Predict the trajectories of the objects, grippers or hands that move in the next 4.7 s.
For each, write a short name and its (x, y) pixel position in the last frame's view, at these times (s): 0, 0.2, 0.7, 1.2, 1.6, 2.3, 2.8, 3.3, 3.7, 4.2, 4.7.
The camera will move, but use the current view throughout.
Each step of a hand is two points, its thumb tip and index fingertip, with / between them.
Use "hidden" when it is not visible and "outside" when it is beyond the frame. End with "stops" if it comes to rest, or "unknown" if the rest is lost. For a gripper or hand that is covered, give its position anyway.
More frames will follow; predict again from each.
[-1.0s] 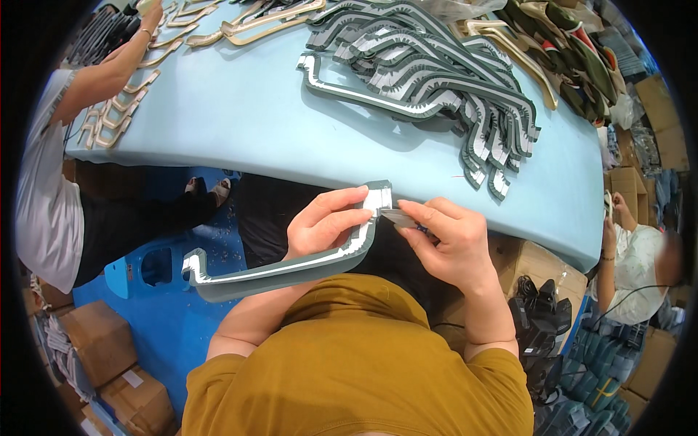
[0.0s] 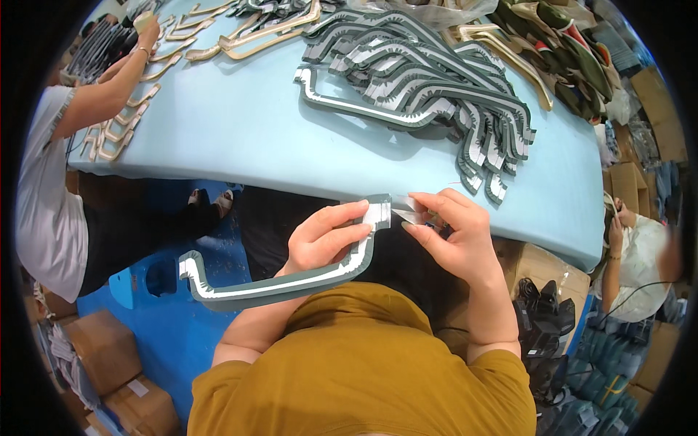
gray and white curved fabric strip: (279, 290) (279, 294) (281, 285) (291, 271) (185, 115) outside hidden hidden hidden hidden hidden
small thread snips: (421, 218) (414, 220) (413, 210) (414, 206) (439, 211) (471, 219) (467, 213) (462, 206) (461, 205) (460, 198) (442, 201)
gray and white curved fabric strip: hidden hidden hidden hidden hidden hidden hidden hidden (473, 51) outside (360, 152)
left hand: (364, 236)/(367, 225) (364, 244)/(369, 235) (364, 236)/(365, 225) (370, 263)/(368, 225) (251, 151)/(256, 126) outside outside (483, 105)/(484, 87) (475, 61)/(477, 52) outside (376, 155)/(397, 140)
right hand: (416, 226)/(416, 201) (411, 229)/(408, 202) (410, 222)/(409, 195) (386, 211)/(387, 219) (379, 208)/(381, 208) (451, 211)/(453, 213) (463, 206)/(460, 214) (453, 194)/(448, 200) (450, 197)/(446, 202) (452, 189)/(448, 192) (483, 188)/(466, 188)

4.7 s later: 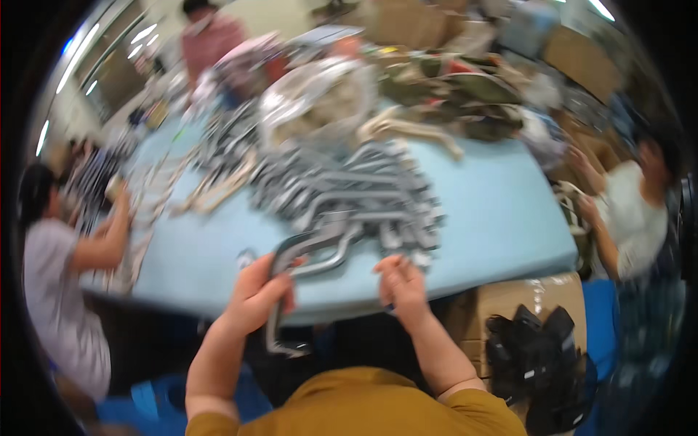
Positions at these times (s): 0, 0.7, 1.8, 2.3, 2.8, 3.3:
small thread snips: (366, 288) (334, 302) (319, 313) (311, 313) (316, 315) (331, 289)
gray and white curved fabric strip: (277, 278) (268, 330) (282, 346) (284, 339) (290, 337) (308, 342)
left hand: (285, 277)/(300, 262) (272, 311)/(280, 302) (287, 332)/(295, 324) (292, 326)/(300, 318) (300, 330)/(309, 321) (303, 331)/(300, 313)
right hand: (388, 265)/(378, 271) (319, 301)/(314, 304) (332, 316)/(314, 301) (325, 316)/(306, 300) (328, 315)/(313, 303) (320, 304)/(325, 302)

